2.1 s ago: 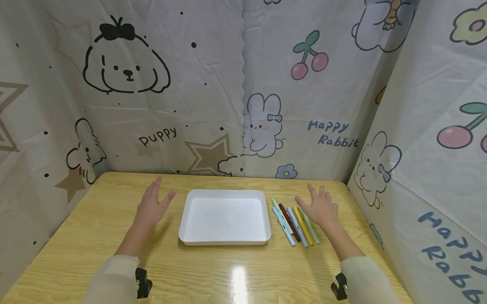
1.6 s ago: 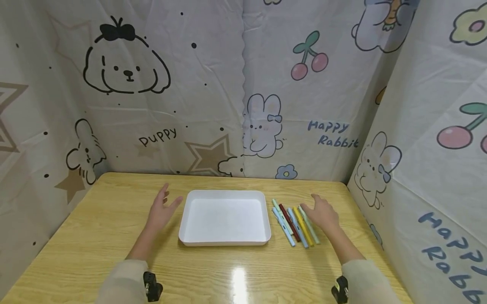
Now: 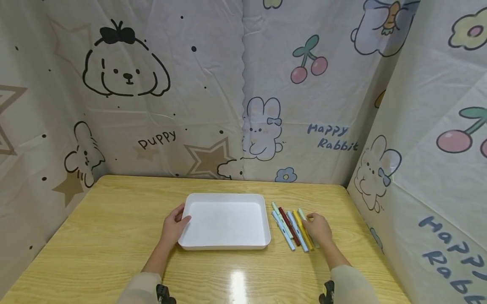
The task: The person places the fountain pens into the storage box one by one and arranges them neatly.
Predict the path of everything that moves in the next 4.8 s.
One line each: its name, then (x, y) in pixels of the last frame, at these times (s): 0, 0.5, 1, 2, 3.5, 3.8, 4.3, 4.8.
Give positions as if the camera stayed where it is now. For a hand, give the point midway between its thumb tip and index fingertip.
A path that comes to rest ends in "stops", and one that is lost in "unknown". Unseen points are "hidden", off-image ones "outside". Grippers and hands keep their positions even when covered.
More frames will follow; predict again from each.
light green fountain pen: (308, 227) (309, 226) (310, 225) (314, 220) (309, 214) (307, 213) (302, 214) (296, 214)
right hand: (304, 217) (303, 219) (304, 219) (308, 215) (302, 209) (299, 209) (294, 210) (289, 212)

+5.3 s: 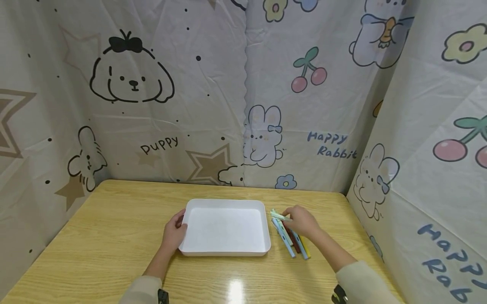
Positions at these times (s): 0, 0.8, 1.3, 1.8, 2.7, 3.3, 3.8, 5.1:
light green fountain pen: (290, 220) (276, 224) (268, 226) (261, 228) (247, 233) (241, 238) (236, 240) (229, 246)
right hand: (282, 218) (268, 223) (260, 225) (253, 227) (240, 231) (233, 236) (229, 238) (222, 244)

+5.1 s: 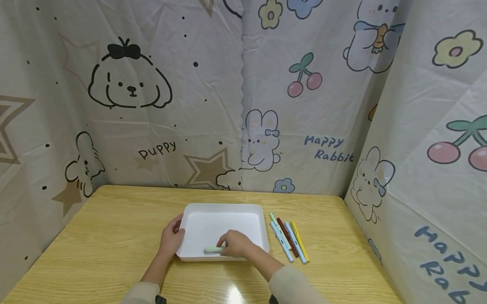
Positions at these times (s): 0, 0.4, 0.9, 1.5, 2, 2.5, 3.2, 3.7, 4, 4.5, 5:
right hand: (220, 249) (220, 249) (221, 246) (230, 234) (244, 226) (259, 221) (280, 218) (291, 222) (294, 226) (296, 230) (296, 233)

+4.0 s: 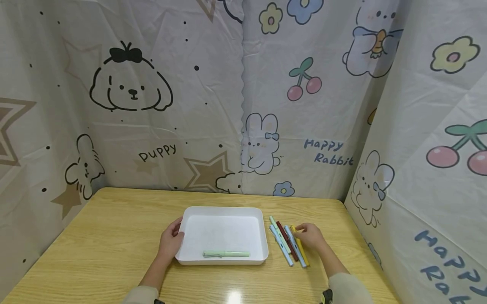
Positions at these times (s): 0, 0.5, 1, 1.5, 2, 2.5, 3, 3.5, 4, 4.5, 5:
yellow fountain pen: (301, 245) (301, 245) (301, 244) (301, 244) (303, 242) (304, 241) (305, 239) (305, 236) (304, 234) (300, 232) (292, 229)
right hand: (293, 230) (295, 234) (296, 236) (296, 236) (296, 235) (296, 235) (299, 232) (298, 231) (296, 229) (291, 227) (284, 226)

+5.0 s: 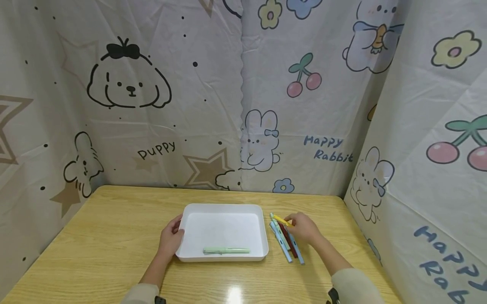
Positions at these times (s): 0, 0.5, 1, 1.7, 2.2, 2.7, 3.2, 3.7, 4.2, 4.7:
yellow fountain pen: (292, 226) (284, 226) (274, 227) (267, 229) (260, 228) (254, 229) (246, 231) (240, 234) (235, 238) (230, 241)
right hand: (284, 223) (275, 224) (267, 225) (259, 227) (252, 227) (246, 227) (238, 230) (233, 233) (227, 236) (224, 239)

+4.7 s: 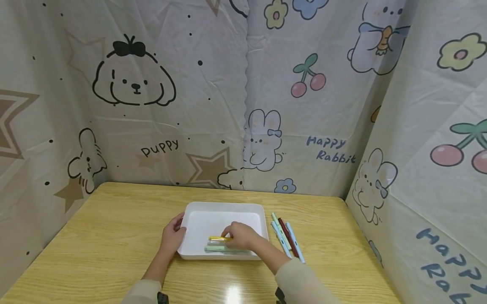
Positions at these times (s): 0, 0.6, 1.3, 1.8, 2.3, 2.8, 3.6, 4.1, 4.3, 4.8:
right hand: (225, 238) (224, 240) (224, 240) (223, 240) (222, 240) (222, 241) (226, 235) (233, 229) (237, 226) (247, 221)

